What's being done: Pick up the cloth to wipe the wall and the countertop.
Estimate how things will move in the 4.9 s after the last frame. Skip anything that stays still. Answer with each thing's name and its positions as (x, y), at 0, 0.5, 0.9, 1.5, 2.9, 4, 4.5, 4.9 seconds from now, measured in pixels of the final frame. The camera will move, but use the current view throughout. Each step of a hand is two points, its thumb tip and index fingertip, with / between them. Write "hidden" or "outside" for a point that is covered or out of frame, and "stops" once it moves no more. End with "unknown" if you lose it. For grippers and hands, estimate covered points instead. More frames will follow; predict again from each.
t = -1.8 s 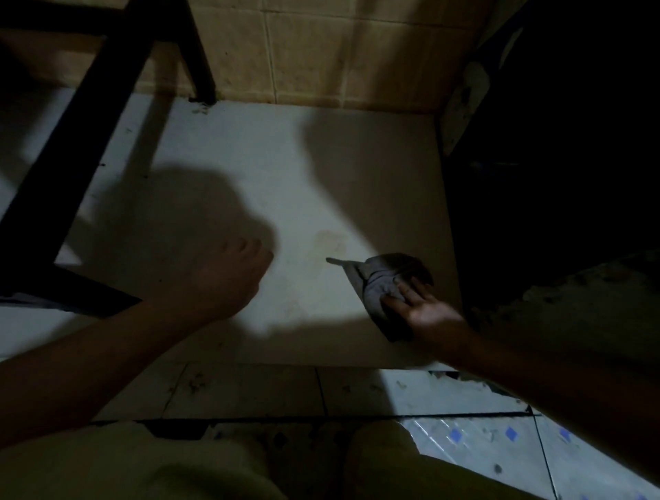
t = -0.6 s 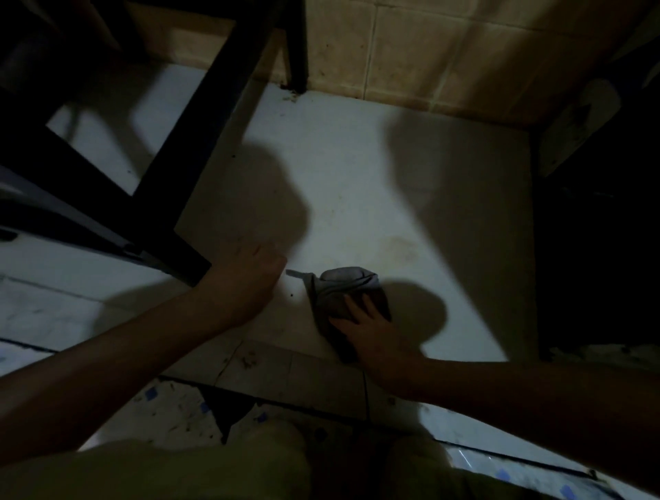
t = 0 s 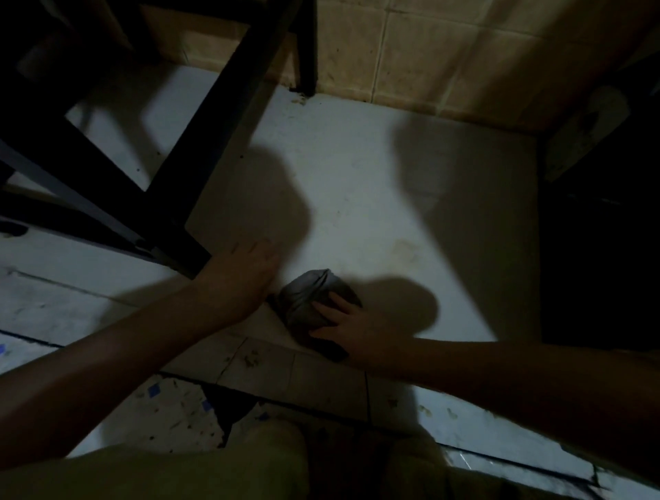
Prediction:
gray cloth: (317, 307) (413, 320) (479, 344) (457, 347) (357, 194) (354, 322) (423, 349) (459, 360)
left hand: (268, 276)/(276, 253) (334, 260)/(342, 244) unknown
right hand: (331, 347)/(307, 324) (427, 359)/(403, 333) (502, 387)/(470, 344) (469, 392)/(436, 342) (360, 217)/(353, 192) (387, 376)/(359, 350) (487, 402)/(430, 369) (528, 432)/(473, 384)

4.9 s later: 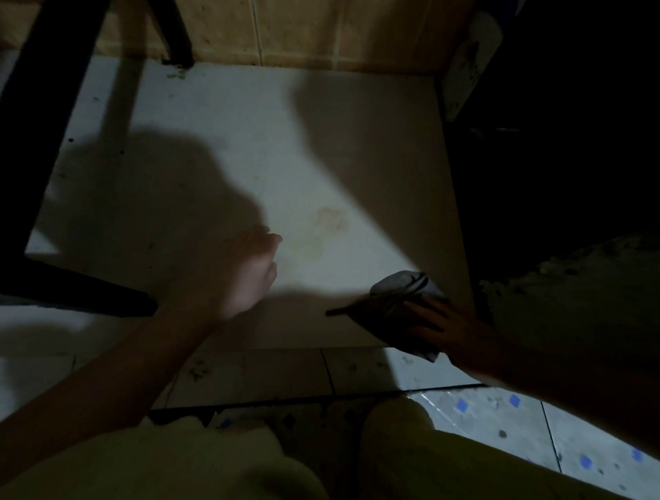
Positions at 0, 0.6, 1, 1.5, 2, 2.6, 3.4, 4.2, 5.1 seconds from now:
gray cloth: (402, 311) (308, 308) (298, 309) (212, 324) outside hidden hidden hidden hidden
left hand: (266, 266)/(271, 247) (232, 263)/(235, 243) (209, 306)/(206, 280) (34, 430)/(27, 391) outside unknown
right hand: (470, 357)/(417, 330) (350, 338)/(319, 327) (338, 341)/(308, 323) (244, 341)/(209, 338) (3, 476)/outside unknown

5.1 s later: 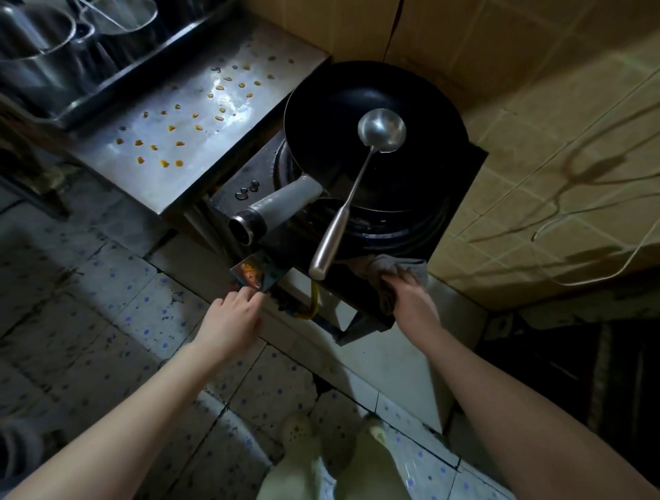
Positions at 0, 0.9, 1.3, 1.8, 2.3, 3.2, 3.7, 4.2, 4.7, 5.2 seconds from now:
gray cloth: (392, 276) (389, 275) (351, 282) (271, 247) (250, 208) (253, 211) (255, 176) (258, 213) (247, 165) (228, 115)
left hand: (262, 315)/(265, 289) (298, 324)/(295, 295) (252, 317)/(254, 291) (136, 249)/(151, 231) (127, 195)/(143, 179) (158, 140)/(179, 133) (147, 136)/(168, 130) (152, 139)/(172, 130) (105, 134)/(124, 126) (104, 109)/(123, 98)
right hand: (393, 292)/(382, 270) (392, 289)/(376, 274) (352, 301)/(334, 285) (283, 257)/(282, 245) (251, 221)/(250, 200) (239, 225)/(249, 203) (245, 180)/(257, 166) (246, 226)/(256, 204) (241, 169)/(253, 159) (226, 123)/(239, 108)

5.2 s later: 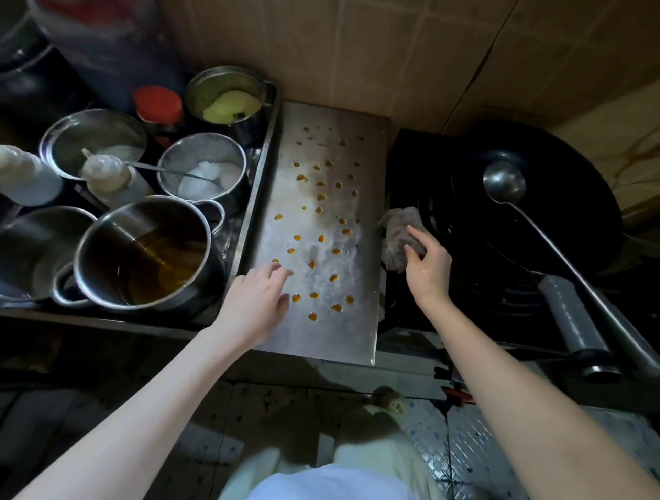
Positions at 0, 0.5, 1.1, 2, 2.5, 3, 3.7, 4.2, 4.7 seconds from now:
gray cloth: (401, 236) (374, 188) (359, 151) (360, 132) (292, 140) (350, 162) (303, 188) (331, 191) (307, 221)
left hand: (289, 290)/(290, 266) (298, 217)/(297, 197) (296, 176)/(290, 160) (288, 181)/(281, 166) (283, 193)/(276, 176) (283, 213)/(277, 194) (279, 240)/(275, 223) (269, 270)/(265, 250) (270, 282)/(267, 259)
right hand: (407, 245)/(408, 225) (377, 195)/(376, 179) (362, 150)/(360, 141) (361, 134)/(358, 128) (300, 145)/(283, 137) (353, 166)/(341, 164) (313, 198)/(296, 193) (334, 202)/(319, 187) (316, 233)/(300, 222)

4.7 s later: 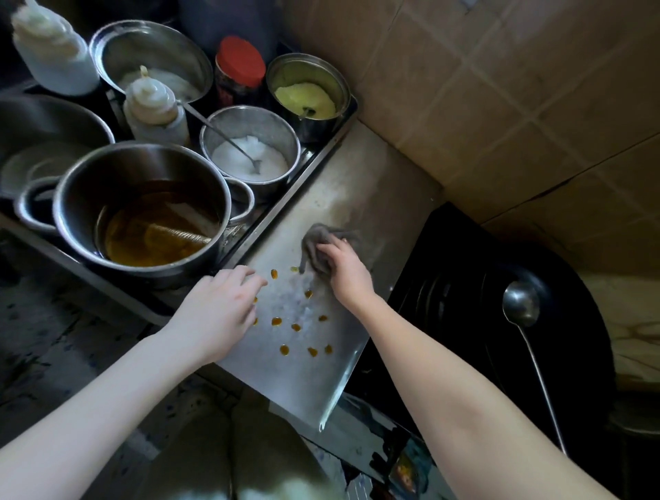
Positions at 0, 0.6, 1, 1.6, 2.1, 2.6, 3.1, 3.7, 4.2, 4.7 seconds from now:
gray cloth: (325, 247) (323, 262) (301, 289) (288, 297) (267, 331) (320, 361) (248, 340) (301, 351) (247, 340) (321, 309)
left hand: (262, 300)/(270, 273) (246, 319)/(256, 290) (226, 326)/(238, 297) (197, 346)/(214, 314) (196, 350)/(211, 317) (196, 371)/(208, 338) (177, 373)/(188, 338) (191, 363)/(202, 329) (180, 351)/(191, 317) (202, 341)/(215, 309)
right hand: (328, 264)/(317, 245) (317, 276)/(310, 250) (311, 308)/(291, 291) (290, 310)/(282, 284) (285, 358)/(257, 340) (314, 388)/(306, 351) (253, 378)/(233, 333) (314, 383)/(295, 352) (254, 368)/(232, 343) (327, 329)/(311, 307)

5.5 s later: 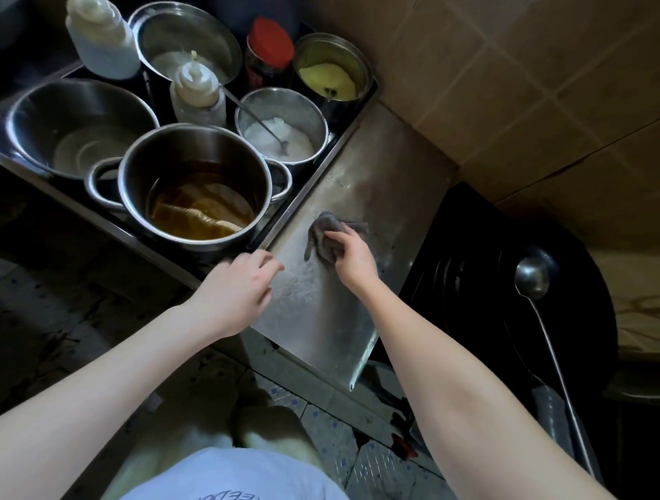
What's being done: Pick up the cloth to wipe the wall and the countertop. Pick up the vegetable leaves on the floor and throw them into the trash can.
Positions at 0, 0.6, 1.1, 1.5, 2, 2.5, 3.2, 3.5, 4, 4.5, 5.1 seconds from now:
gray cloth: (332, 235) (333, 215) (316, 232) (298, 279) (302, 320) (321, 332) (314, 314) (341, 325) (350, 339) stops
left hand: (277, 284)/(286, 259) (283, 269)/(292, 246) (281, 277)/(288, 251) (257, 305)/(263, 278) (245, 336)/(249, 306) (244, 345)/(249, 316) (255, 321)/(262, 294) (268, 318)/(276, 293) (311, 335)/(319, 312) (364, 353)/(381, 331) outside
right hand: (341, 252)/(325, 233) (332, 235)/(320, 214) (321, 251)/(304, 232) (304, 297)/(284, 279) (304, 341)/(290, 318) (330, 349)/(309, 319) (320, 336)/(302, 311) (350, 351)/(332, 318) (375, 370)/(366, 331) (437, 436)/(447, 399) outside

